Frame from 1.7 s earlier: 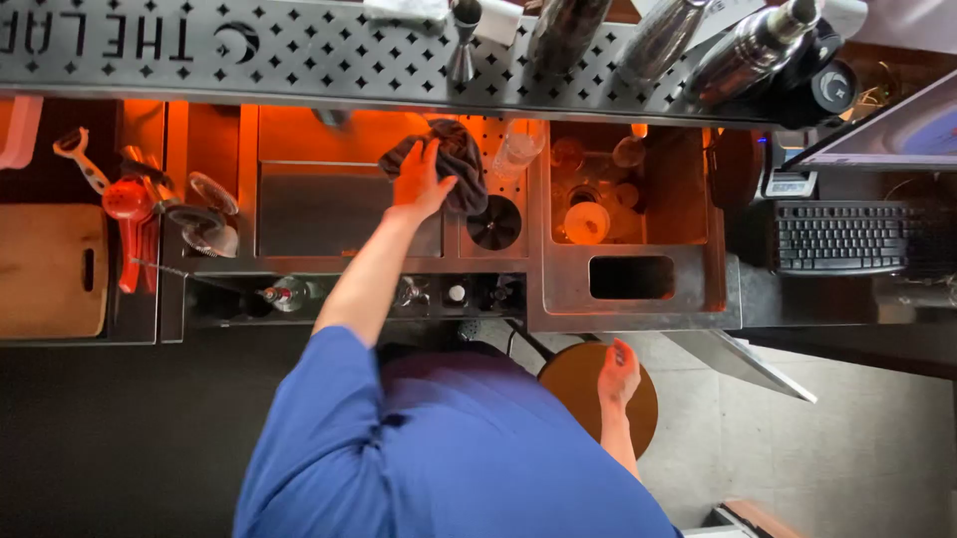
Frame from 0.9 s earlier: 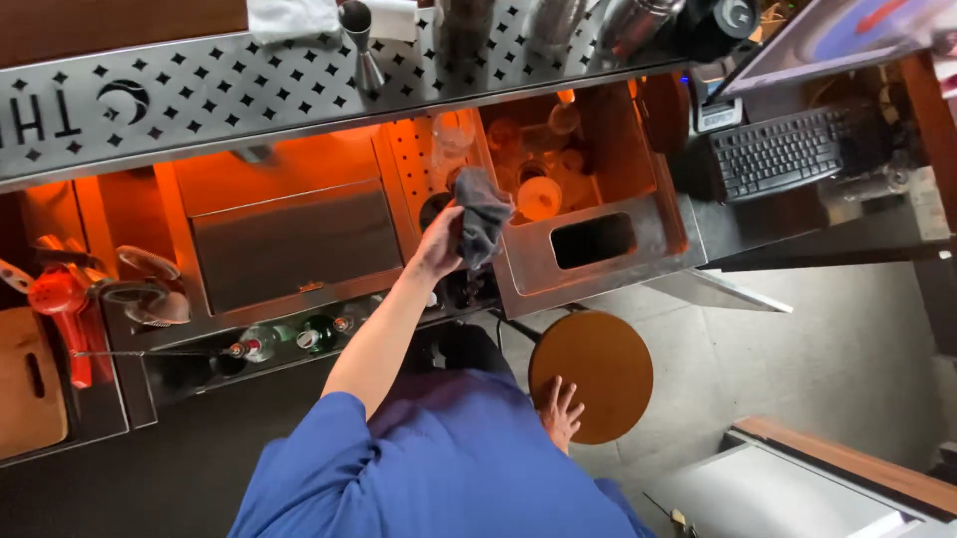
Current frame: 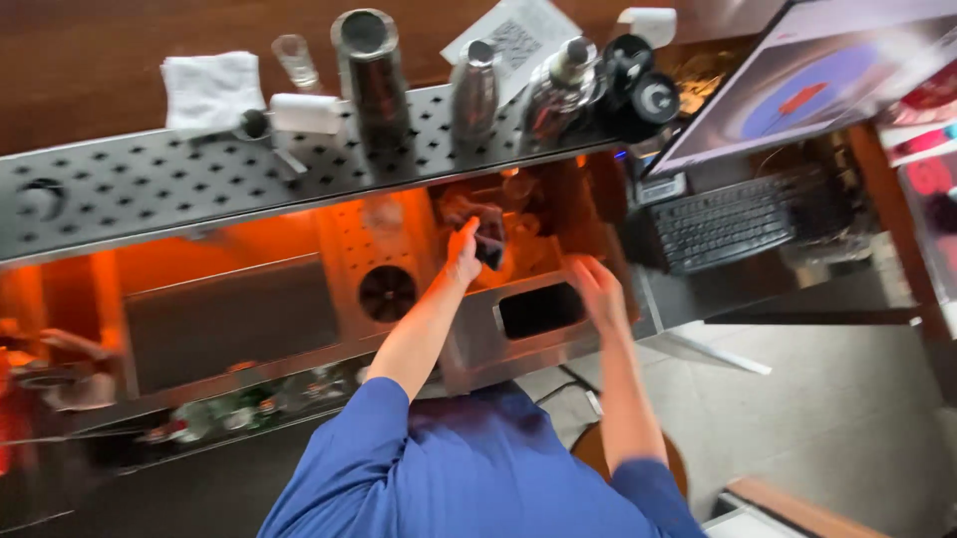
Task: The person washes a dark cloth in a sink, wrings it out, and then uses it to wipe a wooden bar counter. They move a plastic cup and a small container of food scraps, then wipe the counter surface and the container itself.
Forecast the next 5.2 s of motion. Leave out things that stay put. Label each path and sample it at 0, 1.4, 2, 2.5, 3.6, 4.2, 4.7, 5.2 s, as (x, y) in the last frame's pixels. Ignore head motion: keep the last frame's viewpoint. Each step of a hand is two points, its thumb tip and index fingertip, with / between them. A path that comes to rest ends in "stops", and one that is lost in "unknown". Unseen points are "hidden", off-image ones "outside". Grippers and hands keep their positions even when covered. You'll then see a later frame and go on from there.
dark grey cloth: (486, 239) (525, 221) (529, 220) (517, 231) (525, 204) (509, 208) (517, 198) (529, 216)
left hand: (478, 214)/(485, 212) (514, 185)/(515, 184) (509, 176)/(497, 169) (494, 189)/(494, 192) (472, 189)/(472, 183) (485, 180)/(470, 176) (501, 177)/(509, 187) (507, 167)/(507, 168)
right hand: (578, 263)/(569, 259) (525, 193)/(517, 193) (521, 186)/(517, 184) (518, 227)/(499, 214) (535, 168)/(543, 164) (520, 190)/(509, 186) (533, 155)/(527, 153) (545, 206)/(536, 210)

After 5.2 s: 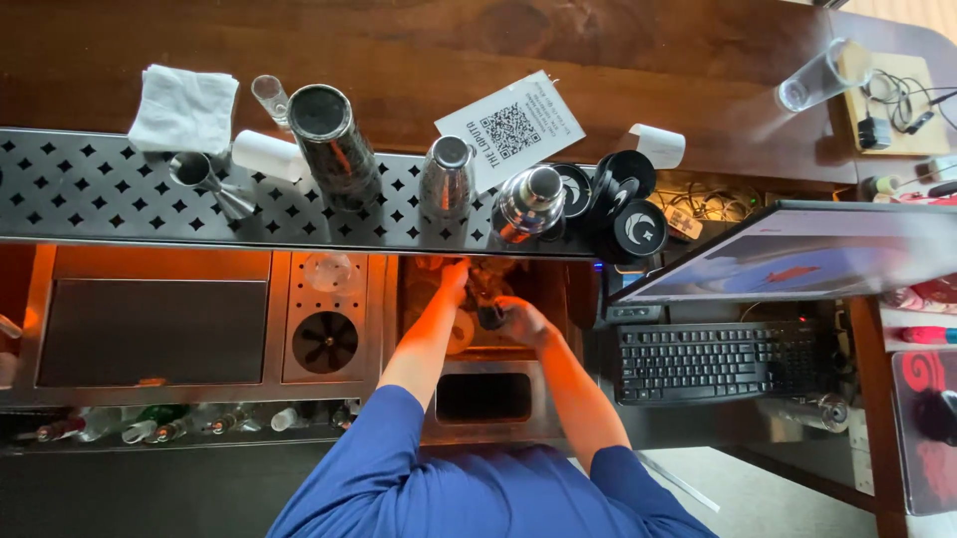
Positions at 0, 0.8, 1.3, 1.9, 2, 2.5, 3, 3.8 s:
dark grey cloth: (486, 303) (476, 297) (477, 283) (474, 286) (475, 286) (473, 288) (450, 290) (476, 278)
left hand: (475, 249)/(477, 249) (479, 266)/(475, 258) (472, 254)/(466, 245) (474, 256)/(470, 248) (476, 262)/(471, 250) (474, 255)/(477, 256) (449, 264)/(451, 266) (447, 266)/(457, 267)
right hand: (503, 298)/(493, 300) (497, 253)/(501, 242) (491, 255)/(493, 251) (487, 256)/(483, 252) (481, 257)/(481, 250) (483, 256)/(483, 250) (490, 233)/(494, 228) (481, 282)/(487, 269)

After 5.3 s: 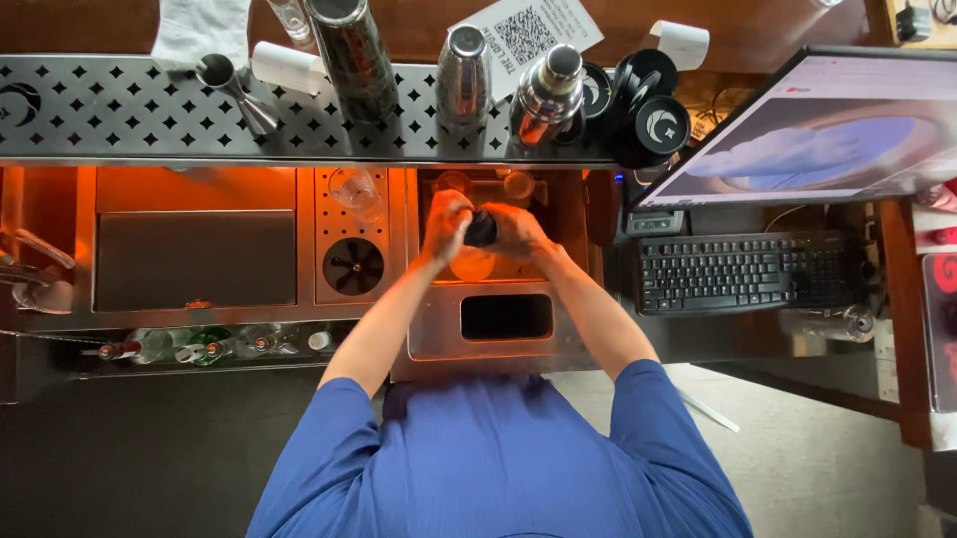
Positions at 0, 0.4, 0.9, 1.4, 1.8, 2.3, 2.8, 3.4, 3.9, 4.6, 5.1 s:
dark grey cloth: (480, 227) (479, 232) (481, 229) (484, 235) (488, 223) (450, 216) (310, 247) (150, 123) (146, 121) (112, 139) (112, 139)
white paper napkin: (202, 28) (202, 28) (202, 28) (202, 28) (202, 28) (202, 28) (202, 28) (202, 28) (202, 28) outside (421, 299)
curled white paper receipt: (287, 67) (287, 67) (287, 67) (287, 67) (287, 67) (287, 67) (287, 67) (326, 188) hidden hidden hidden
left hand: (471, 214)/(469, 203) (493, 249)/(497, 246) (475, 224)/(476, 215) (473, 225)/(474, 221) (486, 206)/(479, 206) (440, 210)/(436, 199) (306, 259)/(258, 228) (124, 137)/(67, 101) (141, 143)/(57, 77) (190, 39)/(168, 27) (390, 341)/(407, 317)
right hand: (476, 247)/(480, 222) (487, 227)/(478, 211) (486, 236)/(484, 227) (479, 253)/(490, 253) (484, 248)/(483, 244) (475, 231)/(454, 233) (283, 101)/(281, 77) (347, 200)/(339, 157) (495, 310)/(520, 305) (477, 286)/(491, 275) (423, 314)/(439, 296)

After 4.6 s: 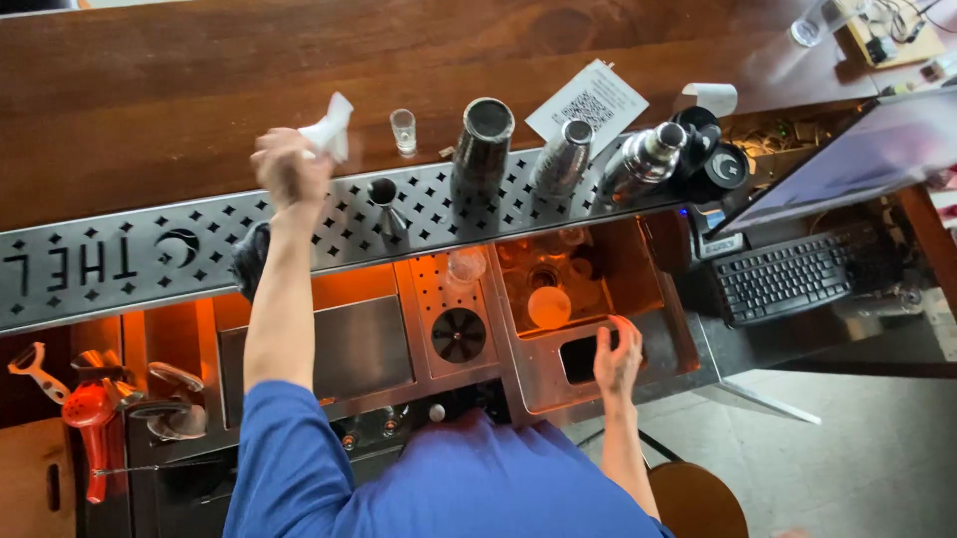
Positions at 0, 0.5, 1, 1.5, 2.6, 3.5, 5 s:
white paper napkin: (327, 131) (565, 348) hidden hidden hidden hidden hidden
steel jigger: (387, 208) (387, 208) (387, 208) (387, 208) (387, 208) (367, 212) (460, 332)
clear shot glass: (404, 131) (404, 131) (404, 131) (404, 131) (404, 131) (383, 159) (598, 360)
left hand: (330, 164)/(311, 159) (554, 392)/(561, 366) (559, 364)/(564, 351) (531, 288)/(539, 274) (394, 229)/(354, 207) (384, 223)/(375, 222) (470, 339)/(463, 331)
right hand: (604, 327)/(612, 315) (562, 362)/(569, 343) (591, 358)/(600, 348) (722, 34)/(717, 29) (612, 346)/(645, 321) (391, 161)/(385, 145) (612, 361)/(599, 337)

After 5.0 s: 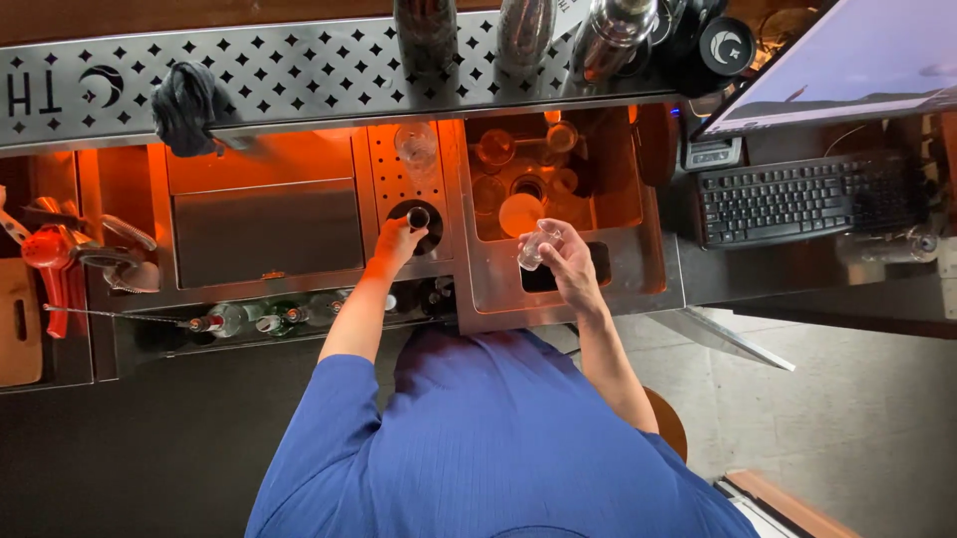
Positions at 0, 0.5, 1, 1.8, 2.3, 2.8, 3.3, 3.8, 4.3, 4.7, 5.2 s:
dark grey cloth: (188, 108) (188, 108) (188, 108) (188, 108) (188, 108) (188, 108) (188, 108) (189, 89) (421, 249) (530, 433) outside
steel jigger: (417, 221) (408, 218) (371, 222) (459, 211) (506, 217) hidden hidden hidden hidden hidden hidden
clear shot glass: (535, 248) (503, 249) (517, 228) (537, 198) hidden hidden hidden hidden hidden hidden hidden
left hand: (428, 230)/(421, 221) (421, 223)/(410, 213) (392, 227)/(384, 224) (466, 212)/(458, 204) (508, 216)/(506, 197) (504, 208)/(501, 211) (505, 218)/(502, 219) (184, 89)/(133, 64) (402, 230)/(404, 212) (521, 451)/(544, 435) outside
right hand: (544, 246)/(540, 224) (495, 237)/(494, 225) (412, 227)/(413, 218) (528, 203)/(529, 183) (554, 217)/(558, 211) (553, 196)/(547, 191) (565, 213)/(553, 210) (547, 212)/(544, 203) (443, 282)/(440, 272) (521, 465)/(532, 452) outside

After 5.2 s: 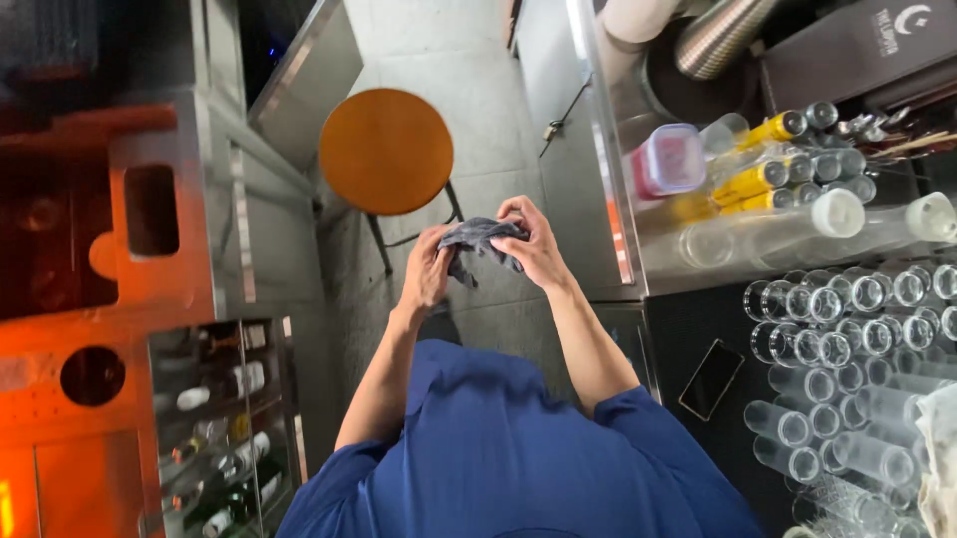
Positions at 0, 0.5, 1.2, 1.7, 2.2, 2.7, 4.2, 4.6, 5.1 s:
dark grey cloth: (481, 241) (460, 117) outside outside outside outside outside outside outside
left hand: (449, 240)/(456, 225) (429, 89)/(445, 83) outside outside outside outside outside outside outside
right hand: (495, 238)/(501, 220) (463, 114)/(452, 111) outside outside outside outside outside outside outside

